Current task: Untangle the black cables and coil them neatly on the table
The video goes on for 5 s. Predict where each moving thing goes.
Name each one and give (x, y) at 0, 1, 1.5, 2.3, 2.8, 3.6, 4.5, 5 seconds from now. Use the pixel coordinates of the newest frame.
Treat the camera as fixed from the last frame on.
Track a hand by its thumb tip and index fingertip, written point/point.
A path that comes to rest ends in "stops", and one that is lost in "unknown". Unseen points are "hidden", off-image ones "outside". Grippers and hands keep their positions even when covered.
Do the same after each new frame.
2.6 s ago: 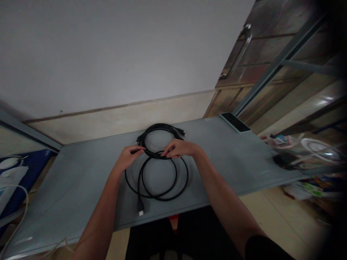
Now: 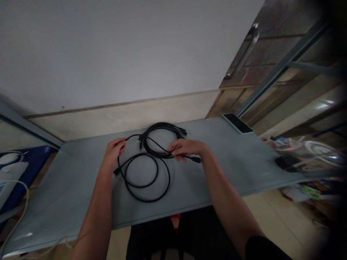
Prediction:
black HDMI cable: (146, 168) (150, 170) (164, 171) (141, 177) (148, 176) (150, 156) (151, 155) (157, 149)
coiled bundle of black cables: (164, 140) (167, 140) (179, 139) (176, 140) stops
left hand: (127, 142)/(128, 140) (153, 144)/(149, 140) (154, 136)/(155, 133) (137, 148)/(137, 149) (145, 155)/(143, 155) (132, 141)/(132, 141) (140, 145)/(142, 142) (143, 147)/(145, 148)
right hand: (173, 155)/(168, 154) (178, 135)/(177, 131) (188, 124)/(189, 119) (158, 163)/(158, 164) (160, 160)/(157, 160) (170, 135)/(165, 129) (172, 130)/(169, 129) (201, 114)/(199, 117)

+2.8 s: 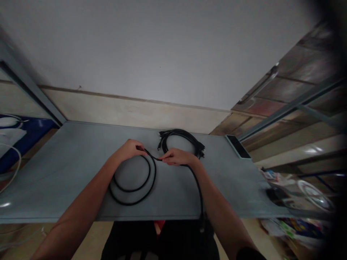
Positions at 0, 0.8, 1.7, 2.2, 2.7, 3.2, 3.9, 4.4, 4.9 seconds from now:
black HDMI cable: (145, 176) (152, 157) (153, 156) (160, 151) (161, 151) (156, 153) (155, 159) (154, 166) (158, 168)
left hand: (148, 154)/(145, 153) (138, 137)/(138, 137) (145, 144)/(147, 140) (147, 146)/(149, 147) (144, 141)/(143, 143) (137, 137)/(138, 138) (138, 136)/(139, 135) (140, 138)/(142, 135) (140, 140)/(140, 139)
right hand: (162, 162)/(157, 162) (176, 141)/(172, 135) (180, 137)/(176, 135) (211, 130)/(207, 131) (224, 133)/(218, 133) (186, 137)/(184, 136) (171, 143)/(168, 140) (168, 146)/(164, 138) (171, 154)/(165, 151)

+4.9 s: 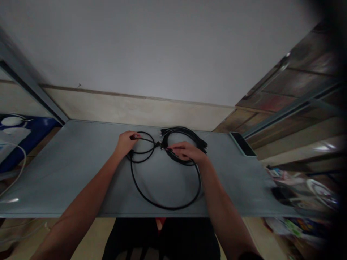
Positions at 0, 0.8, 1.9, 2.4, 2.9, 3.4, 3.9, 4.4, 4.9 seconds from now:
black HDMI cable: (159, 166) (158, 155) (153, 149) (150, 151) (149, 154) (153, 153) (147, 156) (153, 173) (153, 180)
left hand: (141, 138)/(141, 137) (141, 137)/(138, 136) (133, 137)/(135, 133) (115, 140)/(119, 133) (140, 131)/(143, 131) (127, 129)/(127, 127) (146, 137)/(147, 145) (143, 139)/(143, 139) (149, 150)/(148, 151)
right hand: (173, 152)/(166, 149) (172, 145)/(167, 143) (180, 135)/(177, 129) (181, 137)/(178, 136) (176, 136)/(174, 135) (184, 133)/(183, 135) (181, 134)/(176, 130) (173, 155)/(167, 149) (165, 161)/(156, 156)

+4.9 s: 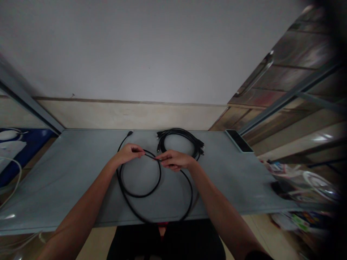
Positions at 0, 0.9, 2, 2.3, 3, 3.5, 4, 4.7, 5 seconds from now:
black HDMI cable: (151, 184) (146, 188) (146, 181) (144, 181) (146, 183) (152, 171) (151, 171) (150, 169) (153, 173)
left hand: (145, 154)/(144, 155) (142, 154)/(145, 154) (137, 147)/(139, 145) (137, 145)/(139, 144) (141, 145)/(141, 144) (136, 149)/(137, 148) (133, 155)/(136, 154) (139, 156)/(140, 154) (136, 163)/(137, 164)
right hand: (161, 164)/(153, 159) (158, 164)/(152, 162) (169, 139)/(165, 136) (167, 143)/(163, 136) (161, 143)/(157, 141) (175, 153)/(171, 155) (171, 163)/(165, 161) (155, 162)/(148, 160) (172, 169)/(164, 168)

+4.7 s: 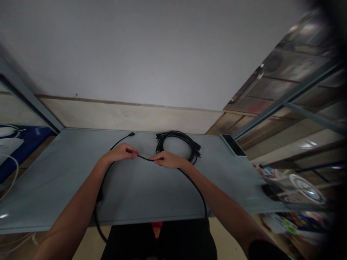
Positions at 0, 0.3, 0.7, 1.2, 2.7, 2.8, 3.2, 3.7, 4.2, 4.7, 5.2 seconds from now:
black HDMI cable: (149, 170) (152, 173) (152, 172) (155, 169) (159, 214) (160, 214) (161, 214) (122, 187) (127, 182) (137, 154) (145, 149)
left hand: (138, 156)/(140, 155) (136, 164)/(137, 165) (139, 162)/(140, 163) (134, 152)/(137, 149) (96, 132)/(95, 132) (89, 131)/(88, 133) (86, 131)/(89, 138) (100, 132)/(110, 138) (80, 134)/(97, 137) (45, 148)/(67, 142) (81, 128)/(95, 134)
right hand: (155, 163)/(147, 161) (171, 170)/(163, 169) (164, 167)/(157, 163) (176, 147)/(171, 145) (202, 109)/(201, 109) (202, 106)/(201, 107) (186, 97)/(185, 101) (139, 142)/(137, 144) (126, 194)/(122, 183) (185, 162)/(190, 166) (190, 144)/(186, 140)

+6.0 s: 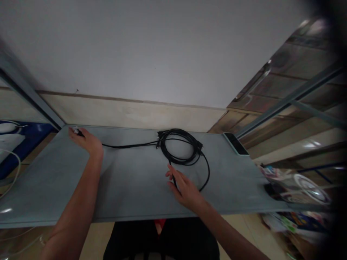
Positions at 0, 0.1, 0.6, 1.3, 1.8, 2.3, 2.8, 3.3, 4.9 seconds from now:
black HDMI cable: (152, 145) (151, 145) (153, 143) (155, 156) (151, 162) (150, 154) (151, 157) (149, 149) (149, 144)
left hand: (83, 124)/(91, 128) (82, 126)/(86, 129) (122, 132)/(119, 132) (173, 177)/(176, 172) (165, 153)/(163, 137) (152, 142)/(154, 145) (153, 143)/(153, 145) (138, 131)/(139, 135) (137, 130)/(138, 140)
right hand: (171, 181)/(167, 164) (174, 182)/(168, 164) (174, 169)/(169, 158) (171, 166)/(172, 156) (173, 172)/(177, 170) (174, 136)/(171, 132) (154, 150)/(152, 150) (165, 144)/(166, 149) (175, 133)/(171, 136)

